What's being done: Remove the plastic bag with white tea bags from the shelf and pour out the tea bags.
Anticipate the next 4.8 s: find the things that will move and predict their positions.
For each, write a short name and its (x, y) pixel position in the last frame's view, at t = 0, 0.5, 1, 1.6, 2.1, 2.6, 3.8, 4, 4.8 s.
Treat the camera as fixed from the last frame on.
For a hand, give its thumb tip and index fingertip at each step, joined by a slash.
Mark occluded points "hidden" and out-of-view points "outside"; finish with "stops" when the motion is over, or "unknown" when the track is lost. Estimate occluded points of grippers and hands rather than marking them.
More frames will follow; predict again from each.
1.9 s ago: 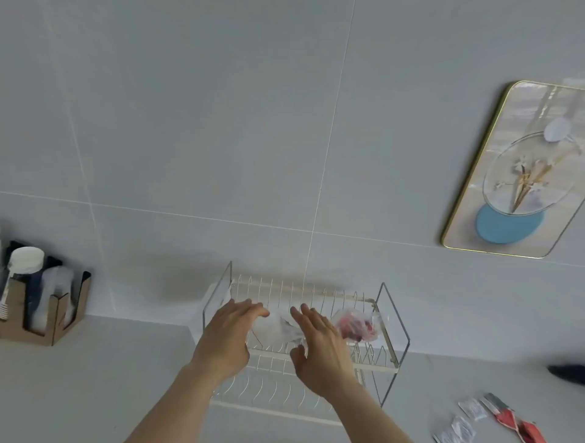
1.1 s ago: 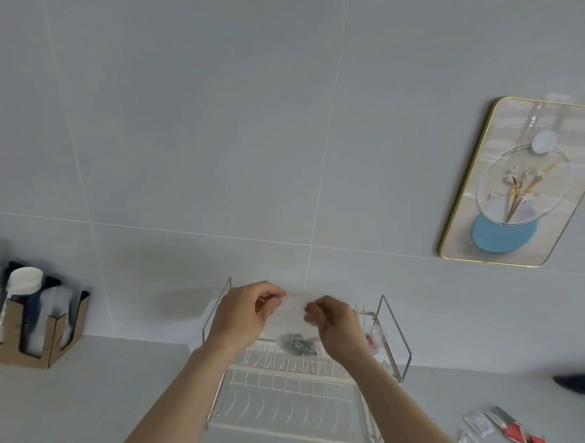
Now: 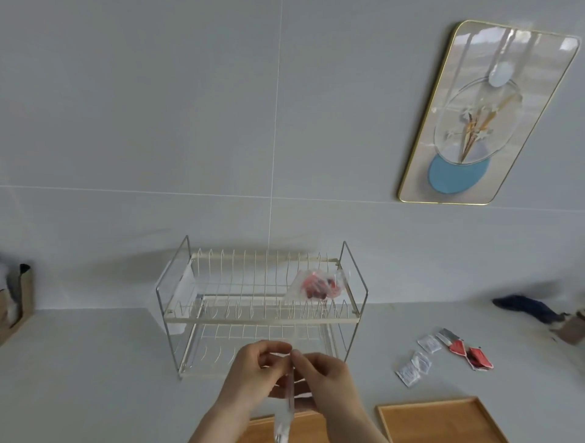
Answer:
clear zip bag for white tea bags: (288, 393) (286, 421) (284, 412) (286, 392) (320, 388) (320, 350) (313, 412) (310, 419) (305, 417)
pile of white tea bags: (282, 427) (283, 436) (280, 429) (286, 409) (311, 421) (317, 401) (326, 400) (321, 402) (298, 439)
left hand: (291, 360)/(292, 351) (287, 398)/(280, 381) (284, 400)/(278, 391) (245, 376)/(246, 371) (312, 432)/(303, 338) (309, 401)/(302, 384) (305, 390)/(295, 357) (318, 397)/(315, 385) (296, 407)/(298, 410)
right hand: (293, 356)/(286, 371) (292, 385)/(285, 393) (301, 389)/(295, 399) (321, 371)/(316, 379) (346, 327)/(341, 352) (378, 324)/(352, 338) (335, 396)/(331, 393) (331, 399)/(325, 396) (328, 396)/(327, 390)

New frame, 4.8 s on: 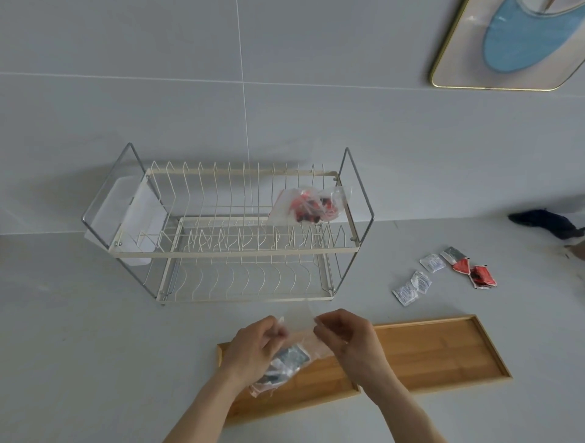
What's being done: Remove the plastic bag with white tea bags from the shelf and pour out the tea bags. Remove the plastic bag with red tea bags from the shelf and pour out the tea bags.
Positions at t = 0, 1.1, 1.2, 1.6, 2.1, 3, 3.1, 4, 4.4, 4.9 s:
clear zip bag for white tea bags: (291, 347) (316, 331) (320, 326) (334, 319) (274, 333) (99, 411) (92, 408) (114, 393) hidden hidden
pile of white tea bags: (284, 365) (302, 357) (303, 360) (305, 359) (306, 349) stops
left hand: (282, 336)/(285, 339) (292, 328)/(295, 324) (296, 326)/(295, 322) (305, 321)/(307, 318) (250, 361)/(233, 329) (81, 422)/(73, 418) (64, 428)/(45, 423) (95, 342)/(59, 319) (186, 227)/(173, 204) (282, 208)/(276, 181)
right hand: (316, 329)/(316, 323) (347, 323)/(353, 327) (350, 319)/(357, 323) (366, 307)/(369, 311) (309, 326)/(306, 327) (148, 374)/(155, 356) (156, 365)/(166, 339) (172, 341)/(182, 310) (247, 266)/(249, 245) (302, 200)/(300, 166)

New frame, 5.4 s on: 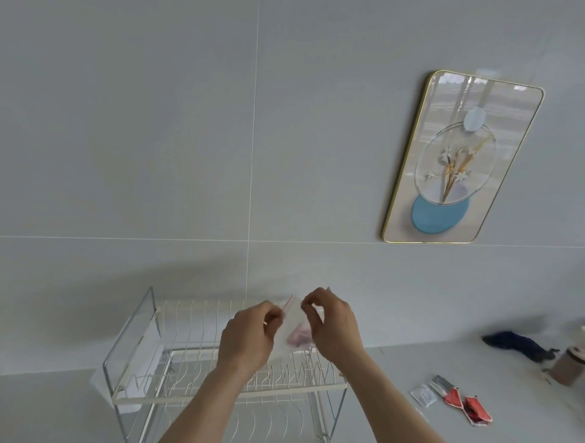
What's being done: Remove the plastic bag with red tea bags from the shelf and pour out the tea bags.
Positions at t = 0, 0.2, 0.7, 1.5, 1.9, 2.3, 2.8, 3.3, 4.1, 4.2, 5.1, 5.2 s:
clear zip bag for red tea bags: (294, 329) (304, 322) (342, 429) outside outside outside outside (469, 418) outside outside outside outside
pile of red tea bags: (300, 336) (304, 343) outside outside outside outside outside outside outside outside outside outside
left hand: (278, 316)/(281, 316) (296, 296)/(299, 299) (359, 382)/(360, 390) outside outside outside outside/(506, 425) (538, 438)/(509, 430) outside/(468, 423) outside/(477, 440) outside outside
right hand: (307, 306)/(305, 308) (321, 287)/(318, 288) (362, 375)/(345, 396) outside outside outside (534, 418)/(540, 422) (538, 438)/(508, 435) outside outside outside outside

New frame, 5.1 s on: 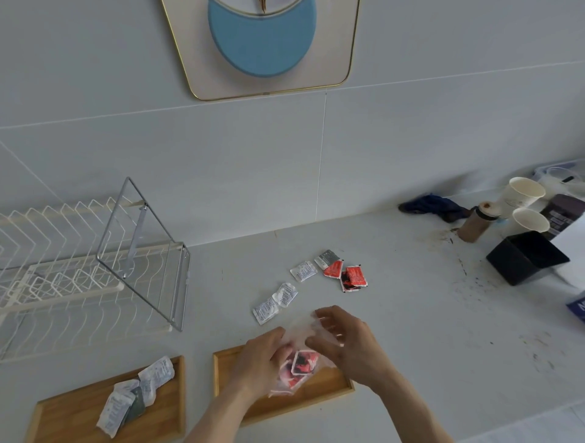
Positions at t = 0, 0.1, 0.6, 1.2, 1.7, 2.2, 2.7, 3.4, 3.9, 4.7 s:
clear zip bag for red tea bags: (300, 352) (302, 355) (309, 355) (324, 339) (272, 330) (116, 386) outside outside outside outside
left hand: (290, 341)/(289, 339) (289, 345)/(291, 349) (291, 346)/(286, 329) (307, 339)/(304, 323) (254, 340)/(242, 323) (55, 414)/(43, 400) outside outside outside (154, 369)/(147, 324)
right hand: (306, 342)/(311, 322) (313, 362)/(315, 342) (334, 340)/(334, 342) (355, 332)/(353, 330) (306, 324)/(301, 322) (178, 361)/(172, 355) outside/(16, 370) outside outside (190, 361)/(219, 317)

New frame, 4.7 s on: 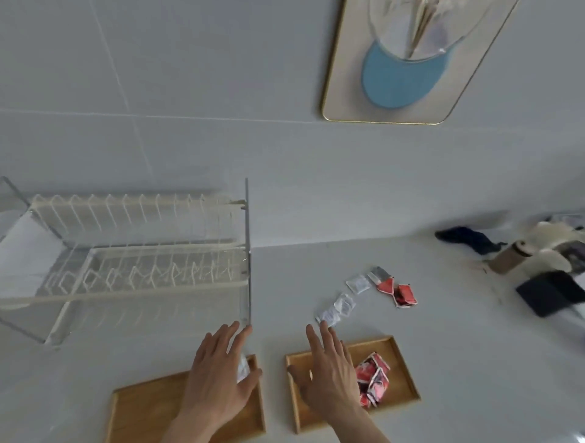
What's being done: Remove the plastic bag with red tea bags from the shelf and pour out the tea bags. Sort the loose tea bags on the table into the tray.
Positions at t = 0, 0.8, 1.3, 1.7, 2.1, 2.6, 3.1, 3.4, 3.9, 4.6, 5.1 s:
pair of white tea bags: (336, 311) (336, 311) (337, 308) (348, 303) (348, 309) (315, 316) (202, 387) (165, 410) (142, 420) stops
white and grey tea bags: (367, 279) (367, 279) (363, 282) (372, 280) (371, 274) (342, 297) (250, 368) (211, 386) (202, 416) stops
left hand: (264, 363)/(252, 319) (343, 311)/(339, 282) (331, 300)/(330, 298) (354, 293)/(352, 287) (353, 301)/(346, 289) (320, 309)/(318, 295) (194, 391)/(195, 371) (154, 416)/(151, 397) (184, 421)/(181, 378) (247, 380)/(244, 340) (377, 328)/(373, 301)
right hand: (291, 359)/(311, 320) (374, 292)/(369, 272) (363, 285)/(358, 278) (373, 275)/(375, 271) (377, 275)/(377, 269) (344, 292)/(343, 285) (247, 369)/(246, 354) (210, 394)/(206, 378) (197, 409)/(207, 367) (263, 366)/(270, 335) (401, 322)/(399, 305)

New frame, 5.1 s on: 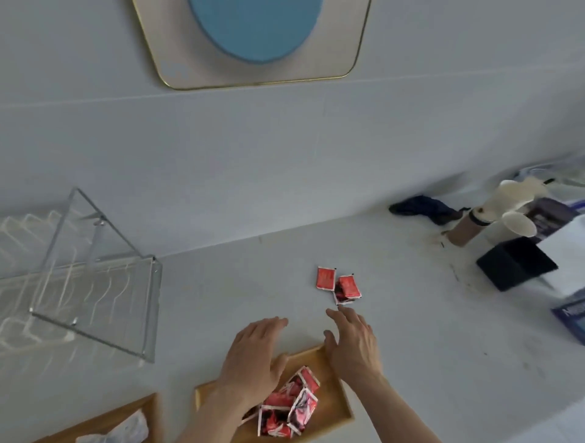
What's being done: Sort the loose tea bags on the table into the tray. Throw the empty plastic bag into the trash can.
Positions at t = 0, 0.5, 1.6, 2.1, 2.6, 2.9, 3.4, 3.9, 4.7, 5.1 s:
red tea bag: (325, 279) (326, 278) (294, 295) (281, 344) (250, 409) (251, 410) (245, 404) stops
small stack of red tea bags: (346, 289) (347, 289) (333, 292) (316, 339) (294, 388) (298, 392) (295, 386) stops
left hand: (290, 348)/(289, 313) (339, 292)/(337, 269) (304, 289)/(302, 286) (283, 348)/(286, 336) (253, 427)/(256, 410) (262, 433)/(254, 398) (272, 438)/(261, 393) (273, 415)/(250, 372) outside/(106, 395) outside
right hand: (327, 331)/(328, 308) (355, 278)/(362, 277) (331, 292)/(336, 293) (311, 332)/(319, 326) (292, 382)/(302, 382) (296, 398)/(299, 374) (289, 418)/(289, 384) (287, 414)/(296, 353) outside/(193, 370) outside/(23, 437)

